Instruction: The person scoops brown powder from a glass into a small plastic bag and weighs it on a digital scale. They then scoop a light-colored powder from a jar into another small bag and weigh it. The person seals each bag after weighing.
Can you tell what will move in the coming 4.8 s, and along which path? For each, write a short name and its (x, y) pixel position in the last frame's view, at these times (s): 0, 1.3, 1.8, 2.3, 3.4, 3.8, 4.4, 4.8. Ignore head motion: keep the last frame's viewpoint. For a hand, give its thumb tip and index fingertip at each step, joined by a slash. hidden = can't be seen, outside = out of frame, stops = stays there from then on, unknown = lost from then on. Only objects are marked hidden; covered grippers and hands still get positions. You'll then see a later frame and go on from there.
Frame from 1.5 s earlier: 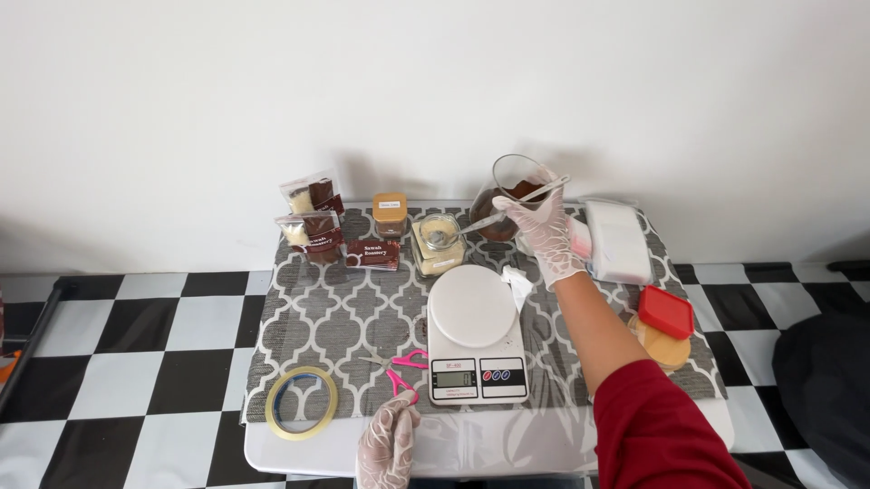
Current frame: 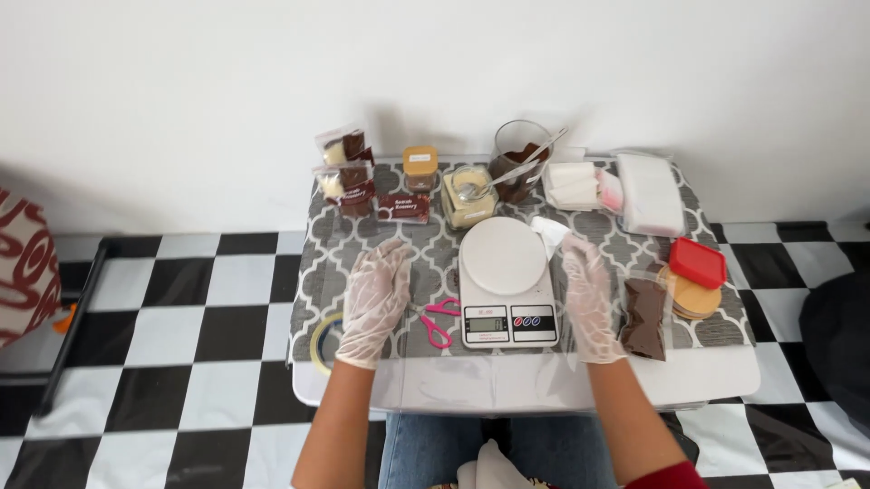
small clear plastic bag: hidden (614, 204) (555, 233) (479, 231) (483, 229) (485, 235) stops
left hand: (406, 265)/(409, 251) (424, 215)/(430, 208) (474, 248)/(462, 238) (470, 224)/(476, 217) (475, 228)/(466, 224) (484, 234)/(478, 227) (481, 235)/(478, 233) (488, 243)/(476, 236)
right hand: (567, 258)/(566, 237) (620, 214)/(622, 207) (564, 231)/(572, 225) (489, 243)/(498, 238) (488, 241)/(490, 232) (486, 238)/(488, 234) (490, 236)/(492, 235) (496, 229)/(497, 230)

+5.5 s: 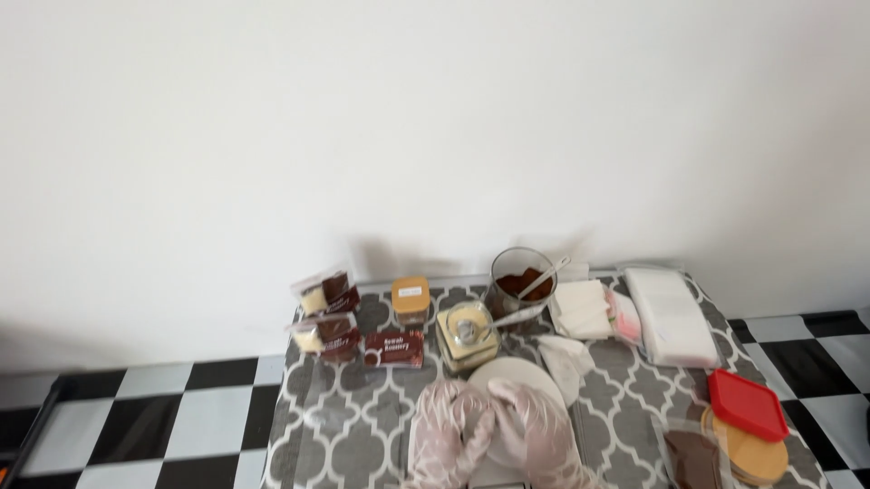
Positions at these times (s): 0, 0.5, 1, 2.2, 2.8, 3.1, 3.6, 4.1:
long metal spoon: (502, 322) (502, 322) (502, 322) (502, 322) (502, 322) (501, 323) (481, 326) (507, 314)
small clear plastic bag: (485, 397) hidden hidden (472, 387) (482, 387) (451, 385) (442, 373) (445, 381)

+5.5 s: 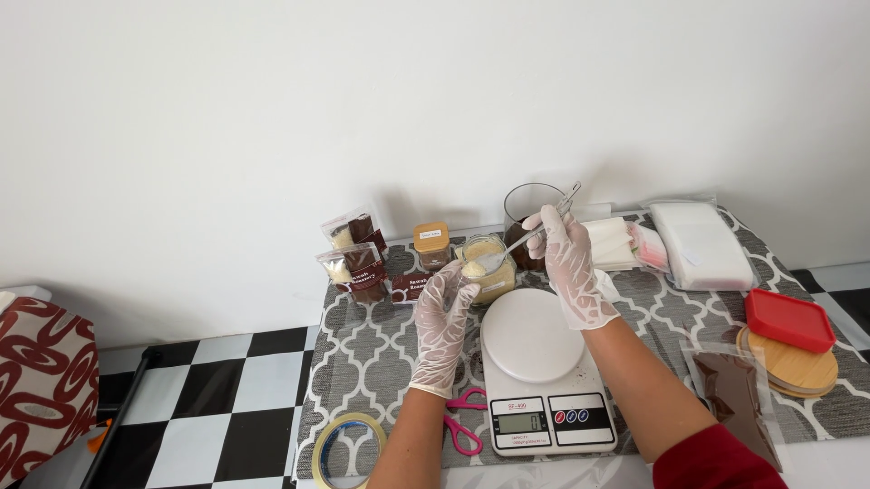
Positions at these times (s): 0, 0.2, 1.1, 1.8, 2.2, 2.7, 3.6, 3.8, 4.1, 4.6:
long metal spoon: (518, 243) (518, 242) (521, 240) (520, 242) (520, 242) (514, 237) (525, 219) (522, 218) (518, 213) (512, 212)
small clear plastic bag: (461, 283) (461, 282) (459, 282) (462, 282) (464, 284) (464, 284) (473, 254) stops
left hand: (477, 285)/(459, 264) (480, 285)/(461, 264) (482, 284)/(465, 262) (482, 285)/(467, 266) (482, 288)/(467, 267) (484, 286)/(466, 263) (487, 259)/(472, 235) stops
right hand: (548, 208)/(528, 225) (545, 208)/(526, 226) (552, 207)/(531, 223) (547, 209)/(528, 226) (541, 209)/(523, 228) (530, 206)/(515, 226) (548, 186)/(530, 204) (545, 185)/(529, 204) (534, 179)/(522, 199) (522, 173)/(512, 190)

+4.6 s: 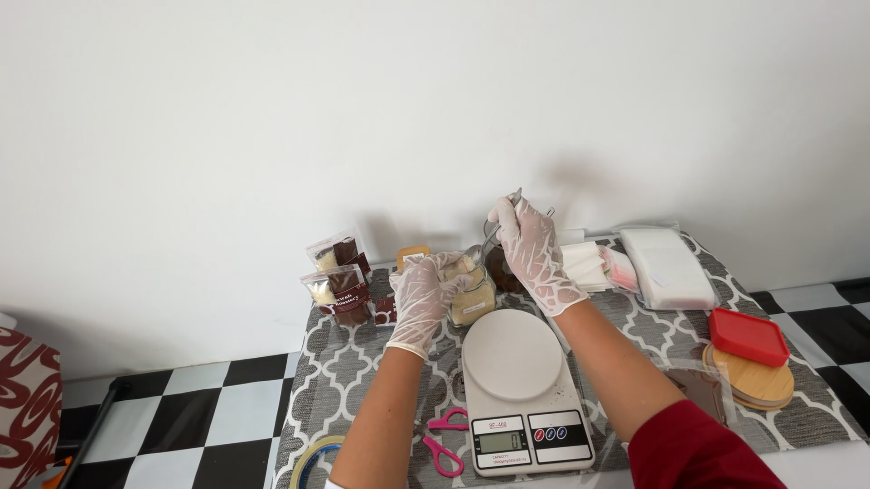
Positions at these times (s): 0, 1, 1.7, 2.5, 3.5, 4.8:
long metal spoon: (492, 235) (489, 237) (487, 258) (502, 252) hidden hidden
small clear plastic bag: (454, 272) (457, 270) (457, 272) (467, 261) (467, 270) (464, 290)
left hand: (474, 280)/(459, 256) (471, 279)/(464, 260) (473, 275)/(457, 255) (480, 255)/(461, 242) (482, 279)/(454, 240) (482, 294)/(455, 266)
right hand: (501, 199)/(492, 215) (492, 210)/(490, 225) (491, 217)/(490, 235) (486, 232)/(497, 223) (475, 251)/(484, 246) (469, 276)/(477, 265)

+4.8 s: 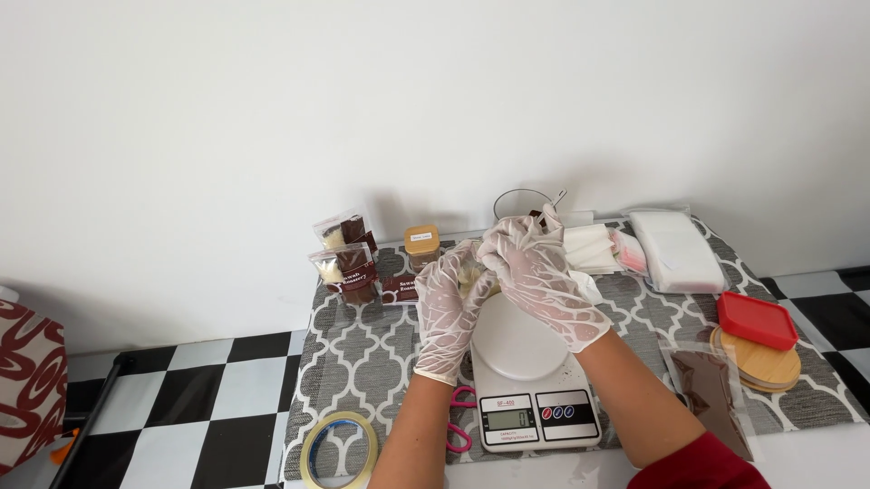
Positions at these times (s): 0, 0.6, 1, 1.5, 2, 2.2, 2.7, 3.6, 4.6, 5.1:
long metal spoon: hidden hidden (507, 243) (495, 243) (513, 236) (514, 234) (516, 234) (509, 232) (498, 220) (491, 247)
small clear plastic bag: (473, 269) (469, 265) (440, 262) (442, 263) (446, 266) (450, 266) (451, 266) (457, 271) (449, 265) (443, 263)
left hand: (492, 273)/(464, 244) (479, 265)/(458, 239) (449, 262)/(433, 241) (458, 265)/(444, 245) (460, 268)/(445, 245) (466, 268)/(451, 246) (469, 269)/(454, 245) (472, 273)/(461, 249) (466, 265)/(451, 242) (453, 262)/(439, 240)
right hand: (478, 255)/(486, 244) (478, 255)/(482, 247) (504, 242)/(521, 220) (504, 217)/(497, 224) (544, 205)/(529, 217) (557, 201)/(536, 212) (559, 198)/(537, 211) (537, 194)/(520, 211) (525, 175)/(510, 195) (494, 219)/(493, 232)

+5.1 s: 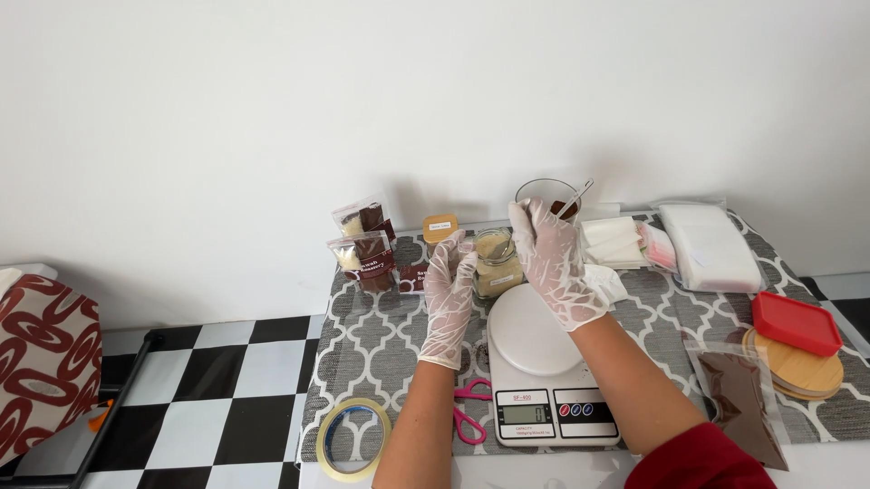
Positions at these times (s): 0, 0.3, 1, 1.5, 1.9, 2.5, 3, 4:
long metal spoon: (513, 238) (516, 231) (544, 217) (537, 219) (527, 219) (531, 218) (523, 230) (543, 217)
left hand: (473, 252)/(459, 230) (472, 254)/(458, 230) (482, 258)/(469, 234) (488, 260)/(475, 235) (493, 261)/(479, 234) (475, 251)/(463, 231) (458, 244)/(443, 227) (487, 260)/(474, 239)
right hand: (517, 210)/(515, 223) (540, 193)/(526, 212) (590, 183)/(565, 195) (578, 182)/(557, 196) (551, 187)/(533, 205) (554, 184)/(539, 198) (545, 199)/(531, 213) (589, 185)/(566, 199)

